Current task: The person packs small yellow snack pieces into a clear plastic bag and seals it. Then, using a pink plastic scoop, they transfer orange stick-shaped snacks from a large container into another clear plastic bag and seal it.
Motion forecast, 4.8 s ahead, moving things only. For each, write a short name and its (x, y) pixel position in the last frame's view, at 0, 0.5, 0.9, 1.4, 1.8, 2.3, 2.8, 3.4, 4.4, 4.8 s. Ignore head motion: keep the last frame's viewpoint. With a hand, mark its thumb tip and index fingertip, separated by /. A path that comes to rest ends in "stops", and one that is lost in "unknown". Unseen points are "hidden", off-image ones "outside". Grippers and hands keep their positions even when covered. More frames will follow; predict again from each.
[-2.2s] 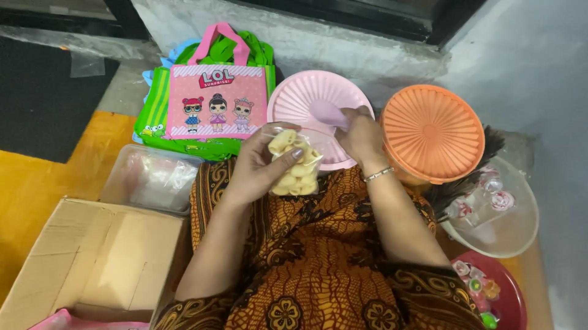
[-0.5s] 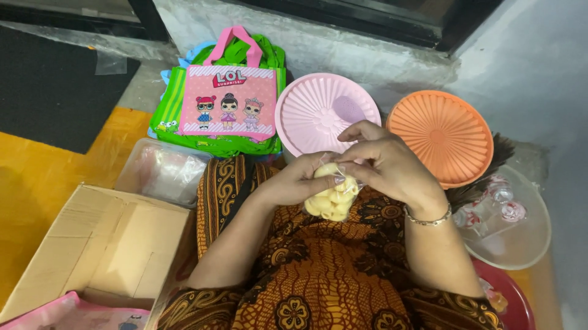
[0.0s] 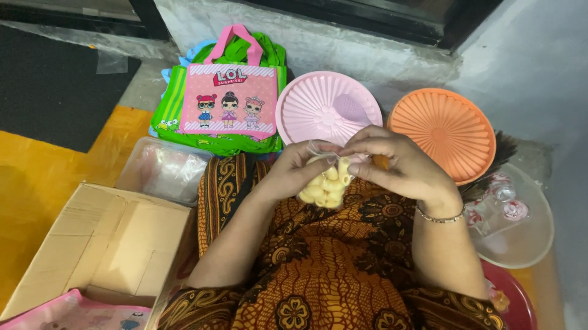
clear bag of yellow snacks: (325, 181) (333, 185) (333, 182) (334, 184) (345, 182) (347, 186) (346, 184) (346, 181) (345, 178) (344, 176)
left hand: (332, 161)/(341, 153) (342, 163)/(349, 156) (337, 156)/(342, 150) (342, 162)/(339, 156) (336, 162)/(338, 157) (348, 167)/(347, 160) (349, 169)/(350, 162) (345, 168)/(349, 162) (349, 174)/(350, 156) (342, 167)/(344, 162)
right hand: (350, 168)/(339, 160) (357, 169)/(347, 169) (360, 164)/(360, 151) (358, 169)/(357, 159) (368, 159)/(368, 164) (361, 170)/(361, 168) (358, 173)/(358, 171) (353, 173)/(353, 172) (356, 170)/(355, 174) (360, 170)/(359, 171)

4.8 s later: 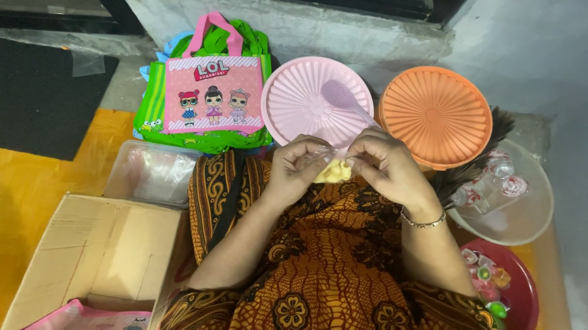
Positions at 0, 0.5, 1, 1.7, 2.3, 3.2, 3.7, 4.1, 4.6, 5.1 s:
clear bag of yellow snacks: (334, 169) (332, 170) (331, 178) (332, 184) (337, 177) (328, 164) (294, 105) (283, 99) stops
left hand: (331, 159)/(333, 153) (334, 160)/(333, 152) (333, 161)/(332, 157) (338, 165)/(339, 165) (332, 163)/(337, 159) (298, 138)/(301, 134) (268, 106)/(262, 103) (250, 97)/(239, 84) (174, 134)/(170, 132) (135, 171)/(126, 167)
right hand: (349, 161)/(349, 162) (352, 158)/(350, 160) (356, 159)/(357, 161) (346, 163)/(345, 166) (348, 169)/(347, 166) (368, 144)/(362, 153) (308, 130)/(308, 113) (303, 122)/(299, 109) (321, 185)/(313, 180) (326, 192)/(320, 187)

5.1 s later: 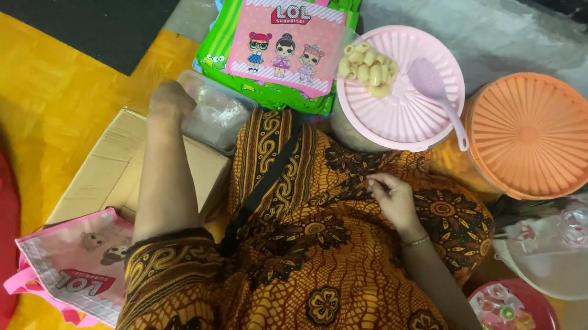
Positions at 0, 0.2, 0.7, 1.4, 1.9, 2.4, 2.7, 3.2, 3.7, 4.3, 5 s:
small clear plastic bag: hidden hidden hidden hidden (219, 85) (371, 151) (395, 168) (383, 181) (402, 190) stops
left hand: (185, 105)/(177, 98) (201, 116)/(191, 108) (211, 119)/(200, 110) (207, 102)/(205, 98) (222, 81)/(222, 76) (353, 139)/(370, 130) (361, 145)/(368, 142) (385, 168)/(378, 169) (400, 195)/(403, 171) (371, 189)/(366, 186) (371, 197)/(364, 191)
right hand: (373, 182)/(368, 176) (371, 182)/(367, 177) (370, 182)/(365, 178) (369, 181)/(365, 177) (367, 181)/(362, 176) (413, 202)/(387, 160) (427, 177)/(419, 171) (374, 204)/(405, 164) (442, 177)/(433, 176) (446, 174)/(435, 184) (445, 175)/(445, 178)

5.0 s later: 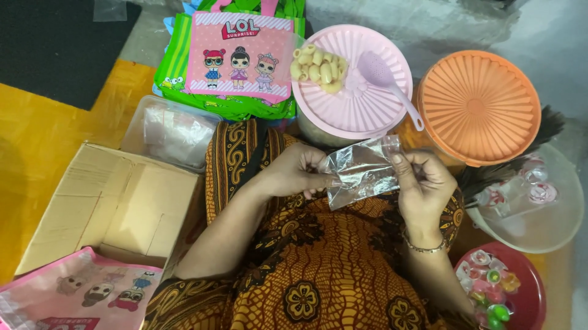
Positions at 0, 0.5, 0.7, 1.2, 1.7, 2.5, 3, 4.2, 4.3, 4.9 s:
pink plastic scoop: (389, 83) (389, 83) (389, 83) (389, 83) (389, 83) (389, 83) (389, 83) (457, 142) (455, 145) (504, 123)
small clear plastic bag: (362, 171) (362, 170) (358, 169) (362, 171) (352, 172) (350, 178) (357, 171) (344, 159) (348, 163) (348, 166)
round orange lid: (481, 107) (481, 107) (481, 107) (481, 107) (481, 107) (481, 107) (481, 107) (475, 106) (474, 105) (501, 96)
left hand: (337, 187)/(330, 182) (330, 178)/(334, 173) (324, 173)/(328, 167) (362, 196)/(366, 131) (373, 201)/(362, 139) (344, 205)/(344, 187) (368, 193)/(367, 151) (352, 173)/(352, 152) (358, 176)/(358, 157) (360, 180)/(358, 164)
right hand: (400, 154)/(400, 157) (395, 158)/(396, 158) (394, 159)/(396, 157) (372, 165)/(371, 161) (371, 171)/(369, 169) (381, 173)/(377, 173) (358, 186)/(360, 184) (457, 164)/(470, 144) (457, 162)/(467, 148) (507, 138)/(513, 142)

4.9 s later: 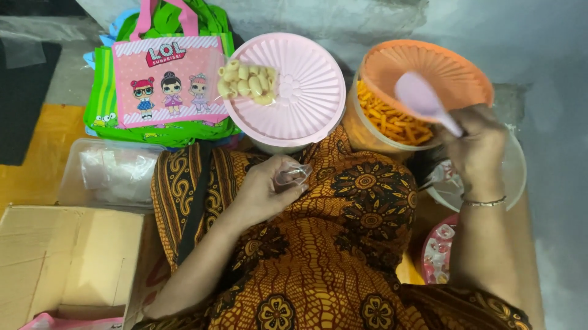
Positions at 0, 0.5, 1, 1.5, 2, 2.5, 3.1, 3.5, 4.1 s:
pink plastic scoop: (432, 106) (569, 177) (472, 173) (480, 135) (442, 108) (394, 106) (387, 110) (382, 114) (385, 109)
small clear plastic bag: (291, 177) (292, 178) (298, 182) (302, 181) (288, 175) (293, 177) (293, 176) (296, 179) (316, 168)
round orange lid: (426, 80) (536, 115) (464, 158) (470, 145) stops
left hand: (305, 188)/(300, 173) (305, 191)/(302, 175) (308, 195)/(308, 178) (309, 193)/(311, 177) (296, 189)/(297, 174) (302, 188)/(303, 173) (301, 188)/(303, 174) (305, 189)/(306, 173) (323, 177)/(326, 161)
right hand: (438, 120)/(443, 123) (542, 172)/(538, 186) (451, 183)/(462, 196) (486, 158)/(484, 152) (412, 107)/(414, 114) (404, 100)/(410, 109) (390, 105)/(400, 113) (382, 112)/(380, 117) (385, 109)/(381, 110)

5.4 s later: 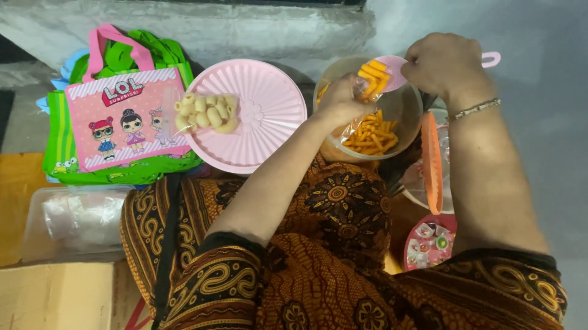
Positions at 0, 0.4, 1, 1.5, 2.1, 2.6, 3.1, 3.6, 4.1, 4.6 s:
pink plastic scoop: (399, 71) (406, 57) (421, 51) (406, 112) (351, 112) (350, 115) (363, 112) (389, 90) (414, 72) (404, 75)
small clear plastic bag: (363, 93) (365, 85) (371, 81) (352, 80) (330, 91) (330, 94) (329, 93) (338, 88) (372, 88) (374, 92)
scoopful of orange snack sticks: (373, 77) (375, 67) (371, 80) (350, 92) (327, 104) (325, 109) (324, 108) (336, 98) hidden hidden
scoopful of orange snack sticks: hidden hidden hidden hidden (355, 97) (355, 94) (353, 98) (376, 71) (391, 64) (380, 81)
left hand: (377, 107)/(364, 89) (378, 96)/(367, 82) (380, 93)/(368, 70) (365, 99)/(355, 65) (347, 106)/(335, 76) (345, 110)/(334, 81) (345, 105)/(332, 79) (355, 104)/(343, 75) (379, 100)/(368, 79) (379, 107)/(369, 79)
right hand: (412, 67)/(411, 75) (426, 63)/(432, 75) (436, 60)/(435, 59) (373, 103)/(372, 108) (356, 113)/(358, 117) (345, 113)/(344, 114) (361, 108)/(359, 111) (391, 88)/(385, 89) (430, 68)/(435, 83) (419, 73)/(416, 82)

